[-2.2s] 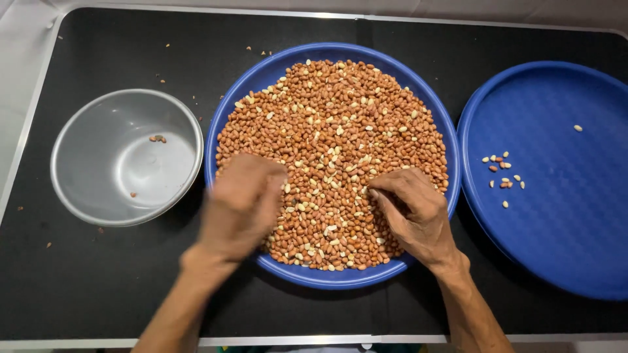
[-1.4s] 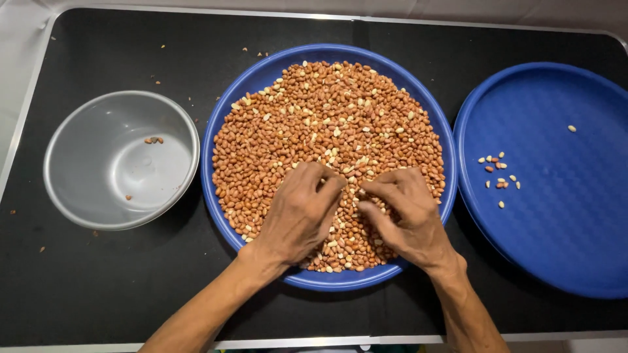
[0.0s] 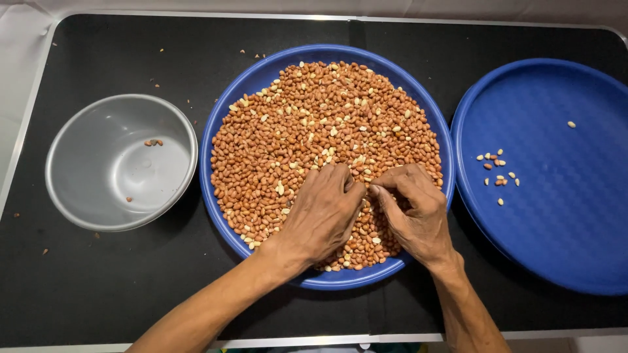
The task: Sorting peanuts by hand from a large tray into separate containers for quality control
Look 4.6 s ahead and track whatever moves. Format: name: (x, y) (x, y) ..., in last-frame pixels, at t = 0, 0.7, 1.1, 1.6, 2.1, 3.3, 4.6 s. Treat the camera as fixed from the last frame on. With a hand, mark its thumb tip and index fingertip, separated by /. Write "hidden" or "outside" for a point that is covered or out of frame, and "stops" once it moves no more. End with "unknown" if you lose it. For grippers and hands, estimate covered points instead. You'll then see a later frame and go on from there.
left hand: (345, 202)/(355, 201) (195, 162)/(209, 150) (212, 165)/(212, 153) (355, 197)/(376, 202) (351, 200)/(373, 202) (280, 212)/(279, 202) (303, 212)/(299, 215)
right hand: (375, 186)/(372, 184) (374, 188)/(369, 185) (385, 180)/(383, 181) (386, 180)/(383, 179) (385, 182)/(382, 179) (366, 218)/(362, 203) (366, 203)/(351, 200)

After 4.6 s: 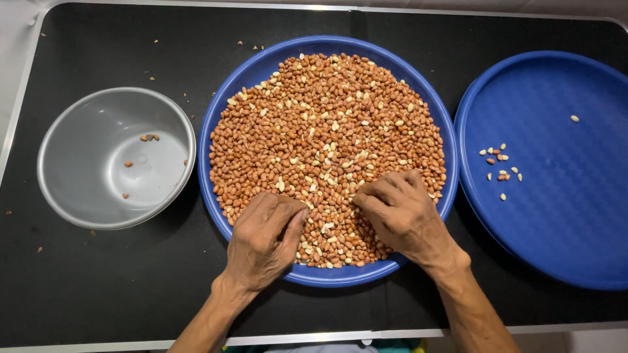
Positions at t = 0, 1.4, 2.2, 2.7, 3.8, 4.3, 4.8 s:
left hand: (305, 210)/(302, 213) (300, 208)/(300, 212) (300, 207)/(300, 210) (298, 207)/(300, 212) (300, 207)/(300, 210) (282, 198)/(286, 197) (283, 188)/(292, 187)
right hand: (369, 200)/(354, 197) (382, 213)/(387, 206) (379, 237)/(382, 237) (374, 237)/(380, 236) (404, 191)/(405, 183) (402, 184)/(400, 183) (400, 184)/(398, 186)

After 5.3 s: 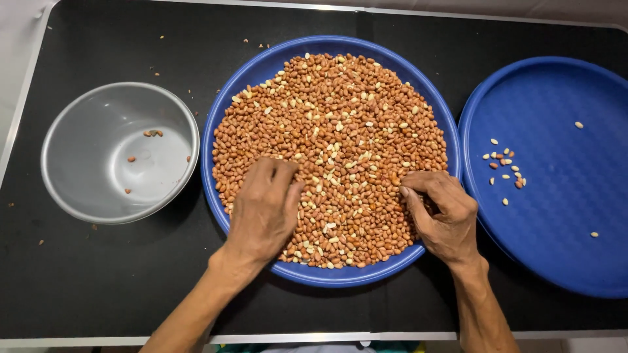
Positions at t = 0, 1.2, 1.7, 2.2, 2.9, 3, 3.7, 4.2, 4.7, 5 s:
brown peanut: hidden hidden hidden (151, 144) (174, 134) stops
left hand: (299, 180)/(301, 173) (314, 193)/(318, 191) (330, 197)/(333, 199) (151, 148)/(148, 141) (310, 198)/(307, 197) (310, 195)/(308, 197) (313, 192)/(314, 192) (274, 190)/(278, 190) (297, 195)/(301, 191) (295, 196)/(309, 196)

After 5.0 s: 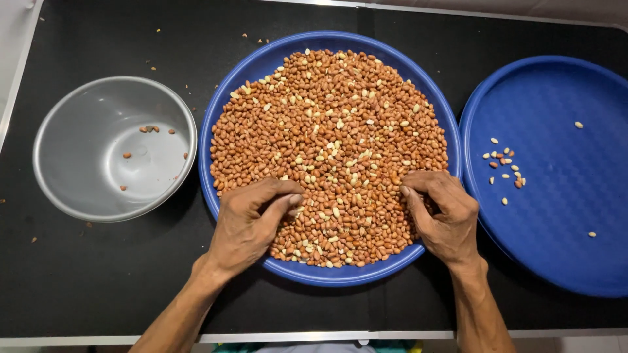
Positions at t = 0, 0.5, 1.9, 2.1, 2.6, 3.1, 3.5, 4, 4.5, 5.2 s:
left hand: (296, 195)/(309, 195) (286, 185)/(290, 183) (192, 153)/(195, 147) (311, 204)/(309, 194) (316, 205)/(316, 207) (305, 192)/(312, 192) (255, 170)/(254, 159) (184, 159)/(182, 151) (307, 209)/(306, 205) (297, 201)/(296, 198)
right hand: (404, 185)/(401, 188) (404, 186)/(400, 187) (405, 187)/(403, 188) (405, 187)/(403, 187) (379, 204)/(382, 193) (337, 218)/(328, 210) (356, 208)/(345, 208) (487, 183)/(495, 171) (358, 223)/(356, 210) (351, 218)/(354, 211)

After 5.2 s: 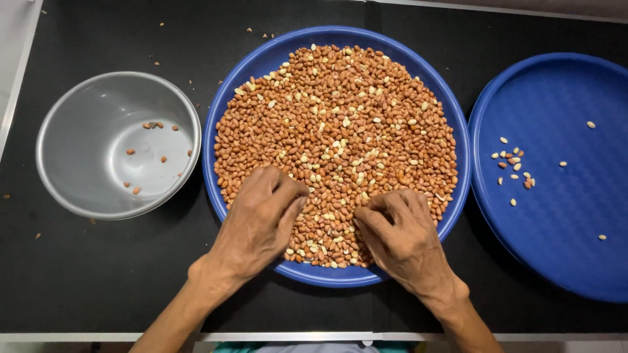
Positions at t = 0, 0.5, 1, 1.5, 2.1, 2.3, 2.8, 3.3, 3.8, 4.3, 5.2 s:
left hand: (302, 200)/(301, 197) (313, 198)/(305, 200) (306, 195)/(306, 198) (288, 193)/(293, 186) (217, 173)/(217, 164) (308, 209)/(306, 205) (302, 190)/(309, 186) (315, 192)/(326, 193) (314, 185)/(322, 185) (144, 141)/(144, 125) (336, 192)/(341, 195)
right hand: (357, 218)/(360, 211) (376, 219)/(380, 213) (374, 221)/(388, 199) (393, 211)/(399, 204) (425, 196)/(428, 185) (364, 213)/(362, 198) (368, 202)/(362, 198) (379, 199)/(379, 191) (378, 200)/(378, 194) (525, 172)/(533, 157) (371, 198)/(369, 196)

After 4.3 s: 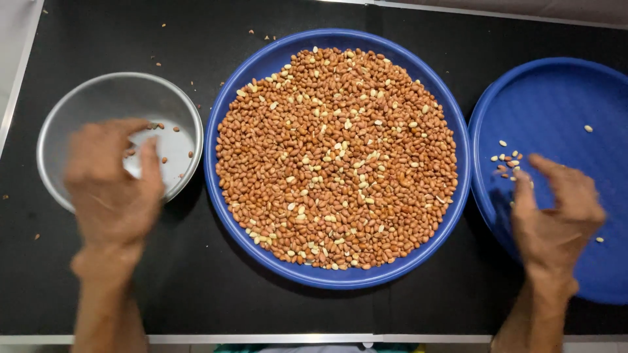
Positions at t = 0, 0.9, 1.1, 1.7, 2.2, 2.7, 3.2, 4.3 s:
pale skinless peanut: hidden hidden hidden hidden hidden hidden (393, 190) (404, 179)
left hand: (146, 143)/(147, 127) (337, 194)/(342, 197) (282, 175)/(291, 171) (237, 169)/(238, 163) (302, 194)/(306, 191) (298, 193)/(301, 190) (307, 197)/(314, 191) (326, 213)/(330, 210)
right hand: (524, 175)/(532, 160) (372, 200)/(371, 198) (427, 189)/(426, 183) (441, 197)/(445, 189) (329, 227)/(325, 215) (328, 221)/(327, 219) (391, 193)/(393, 187) (399, 181)/(404, 175)

